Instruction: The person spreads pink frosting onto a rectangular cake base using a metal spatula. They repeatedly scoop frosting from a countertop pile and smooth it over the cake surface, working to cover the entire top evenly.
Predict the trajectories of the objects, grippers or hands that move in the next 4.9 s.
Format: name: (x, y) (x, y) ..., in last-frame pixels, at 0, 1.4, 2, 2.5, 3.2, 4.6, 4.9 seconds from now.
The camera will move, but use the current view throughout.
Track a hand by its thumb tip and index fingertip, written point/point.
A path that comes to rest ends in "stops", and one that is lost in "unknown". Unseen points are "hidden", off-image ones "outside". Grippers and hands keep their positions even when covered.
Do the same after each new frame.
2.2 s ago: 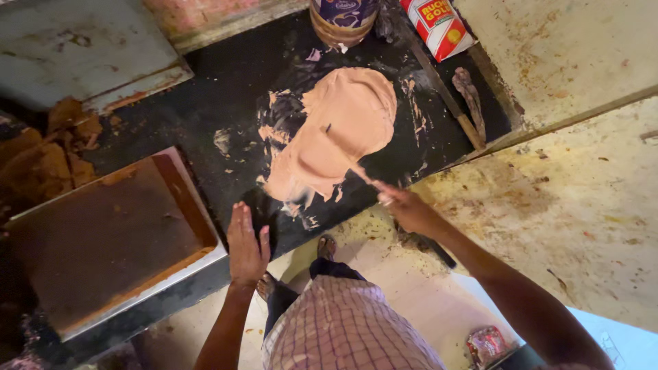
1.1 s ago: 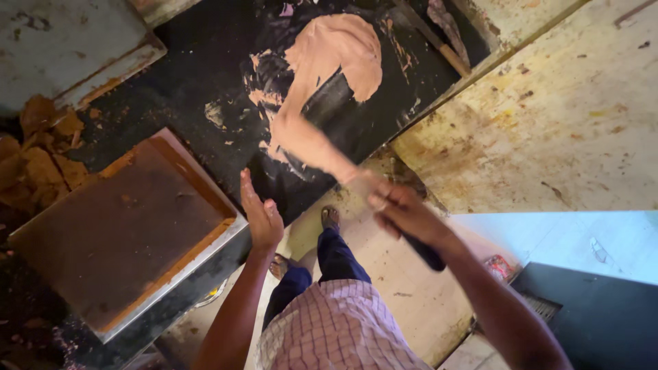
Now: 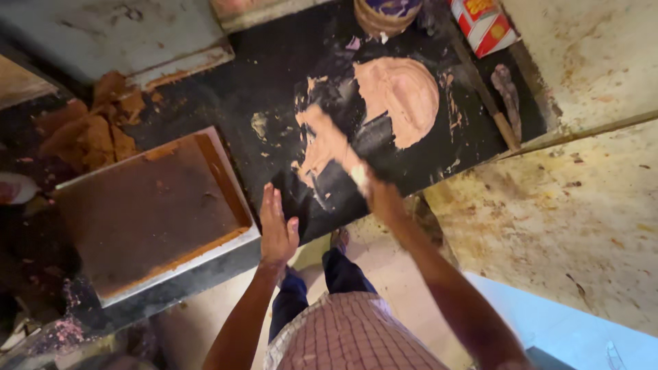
long metal spatula with black handle: (358, 173) (356, 114) (373, 226) (409, 166) (444, 137) (489, 116) (449, 134)
left hand: (295, 217)/(276, 190) (294, 217)/(276, 189) (294, 222)/(276, 193) (301, 217)/(286, 189) (307, 213)/(286, 186) (311, 184)/(293, 158) (313, 183)/(296, 157)
right hand: (370, 190)/(366, 166) (366, 128)/(362, 109) (397, 251)/(387, 227) (417, 196)/(418, 167) (449, 151)/(448, 133) (489, 140)/(498, 115) (449, 161)/(450, 151)

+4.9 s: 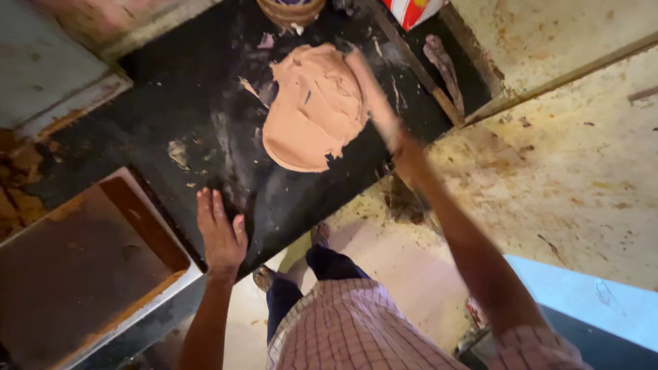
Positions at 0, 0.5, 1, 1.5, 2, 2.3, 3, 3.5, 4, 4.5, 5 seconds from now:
long metal spatula with black handle: (389, 125) (349, 184) (372, 155) (348, 108) (343, 167) (356, 116) (331, 179) (354, 169) (351, 176) (311, 231) (329, 194)
rectangular cake base on metal tray: (82, 275) (82, 275) (82, 275) (82, 275) (82, 275) (82, 275) (82, 275) (82, 275) (82, 275) (112, 262) (125, 258)
left hand: (240, 216)/(215, 193) (239, 213)/(217, 191) (241, 212)/(217, 190) (247, 211)/(221, 188) (245, 209)/(220, 187) (242, 211)/(219, 188) (236, 215)/(213, 193) (168, 256)/(132, 246) (11, 366)/(49, 354) (38, 325)/(58, 303) (58, 314)/(80, 285)
right hand: (394, 152)/(393, 142) (364, 202)/(355, 166) (394, 186)/(383, 157) (360, 123)/(352, 104) (367, 191)/(349, 169) (368, 131)/(358, 117) (336, 174)/(331, 165) (353, 190)/(353, 164) (361, 194)/(356, 170) (319, 246)/(315, 223) (339, 219)/(327, 190)

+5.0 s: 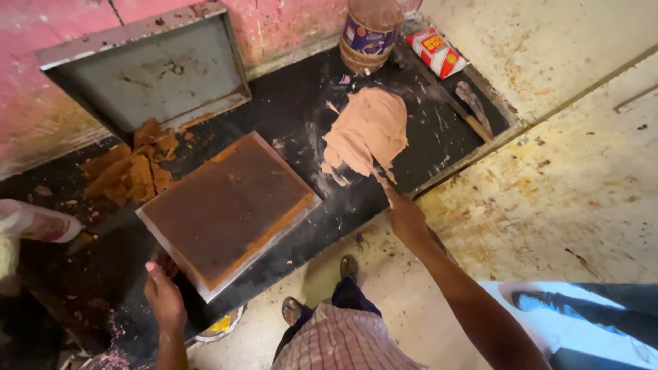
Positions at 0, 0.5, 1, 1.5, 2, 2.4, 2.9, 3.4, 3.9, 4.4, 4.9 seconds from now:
long metal spatula with black handle: (385, 185) (358, 184) (375, 216) (304, 207) (261, 206) (227, 240) (270, 197) (232, 227) (282, 204) (293, 193) (335, 177)
rectangular cake base on metal tray: (227, 213) (226, 209) (222, 202) (218, 211) (198, 214) (199, 215) (201, 215) (205, 212) (208, 211) (227, 207) (233, 197)
left hand: (151, 267)/(163, 251) (152, 279)/(159, 262) (152, 276)/(150, 263) (217, 279)/(166, 259) (219, 278)/(169, 261) (218, 276)/(171, 261) (219, 275)/(174, 257) (223, 273)/(178, 256) stops
right hand: (392, 207)/(384, 181) (360, 190)/(356, 180) (388, 229)/(378, 216) (322, 225)/(312, 209) (276, 229)/(269, 219) (243, 254)/(229, 239) (280, 216)/(271, 196) (252, 244)/(238, 229) (286, 217)/(279, 206) (308, 207)/(302, 198) (355, 204)/(344, 176)

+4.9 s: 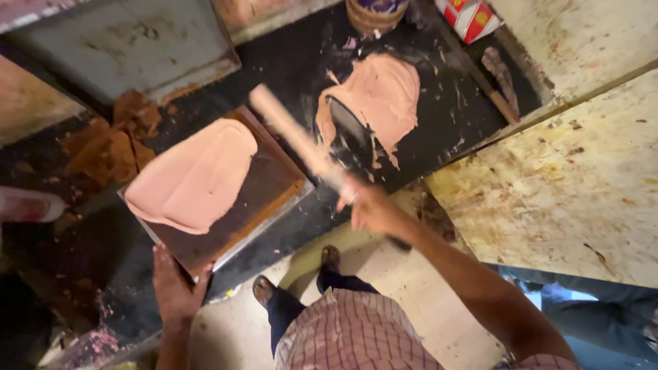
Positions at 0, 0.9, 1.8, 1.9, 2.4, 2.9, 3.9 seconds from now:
long metal spatula with black handle: (329, 171) (387, 224) (248, 270) (250, 259) (245, 271) (299, 198) (406, 183)
rectangular cake base on metal tray: (214, 190) (215, 196) (211, 206) (210, 207) (219, 203) (218, 201) (213, 197)
left hand: (210, 267)/(163, 245) (215, 273)/(165, 253) (218, 275)/(170, 256) (215, 275)/(169, 255) (224, 273)/(179, 253) (224, 269)/(176, 251) (214, 273)/(170, 253)
right hand: (349, 201)/(339, 170) (399, 235)/(389, 218) (275, 288)/(263, 274) (276, 278)/(266, 264) (264, 296)/(256, 278) (306, 220)/(305, 208) (419, 193)/(412, 188)

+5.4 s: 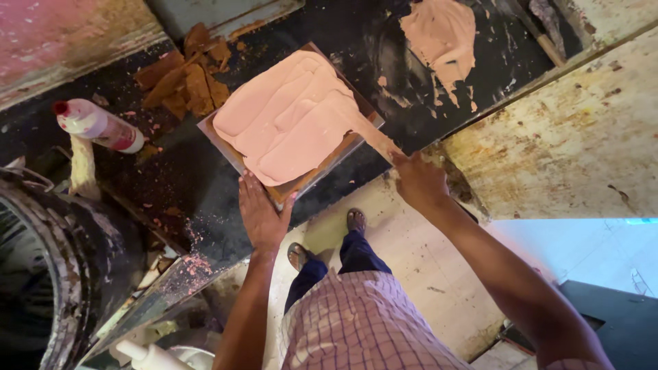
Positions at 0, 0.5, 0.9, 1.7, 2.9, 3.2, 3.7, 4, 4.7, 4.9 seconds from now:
long metal spatula with black handle: (389, 150) (347, 183) (467, 108) (379, 124) (354, 116) (331, 156) (364, 191) (345, 202) (388, 166) (373, 181)
right hand: (402, 181)/(395, 158) (367, 205)/(358, 190) (465, 119)/(468, 109) (393, 147)/(385, 127) (366, 132)/(352, 111) (351, 171)/(339, 162) (383, 209)/(365, 198) (373, 228)/(360, 207) (391, 185)/(386, 175) (377, 195)/(375, 186)

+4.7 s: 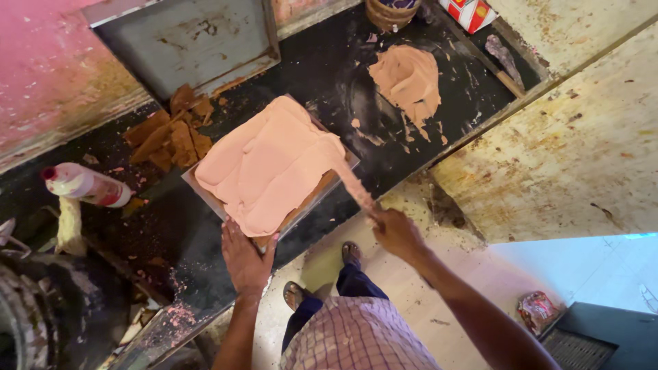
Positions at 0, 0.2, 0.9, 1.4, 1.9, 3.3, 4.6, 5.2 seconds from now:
long metal spatula with black handle: (366, 203) (350, 221) (338, 200) (395, 163) (437, 149) (281, 230) (329, 207) (443, 136)
rectangular cake base on metal tray: (270, 170) (271, 171) (269, 175) (263, 172) (262, 173) (254, 184) (266, 173) (257, 172)
left hand: (277, 236)/(230, 220) (277, 236)/(231, 220) (273, 240)/(227, 226) (269, 239)/(221, 225) (266, 241)/(224, 227) (262, 248)/(214, 231) (269, 240)/(225, 226) (263, 241)/(221, 223)
right hand: (370, 223)/(365, 212) (355, 236)/(353, 226) (341, 214)/(337, 201) (394, 175)/(391, 160) (448, 154)/(436, 153) (298, 247)/(279, 226) (335, 222)/(326, 211) (439, 146)/(440, 134)

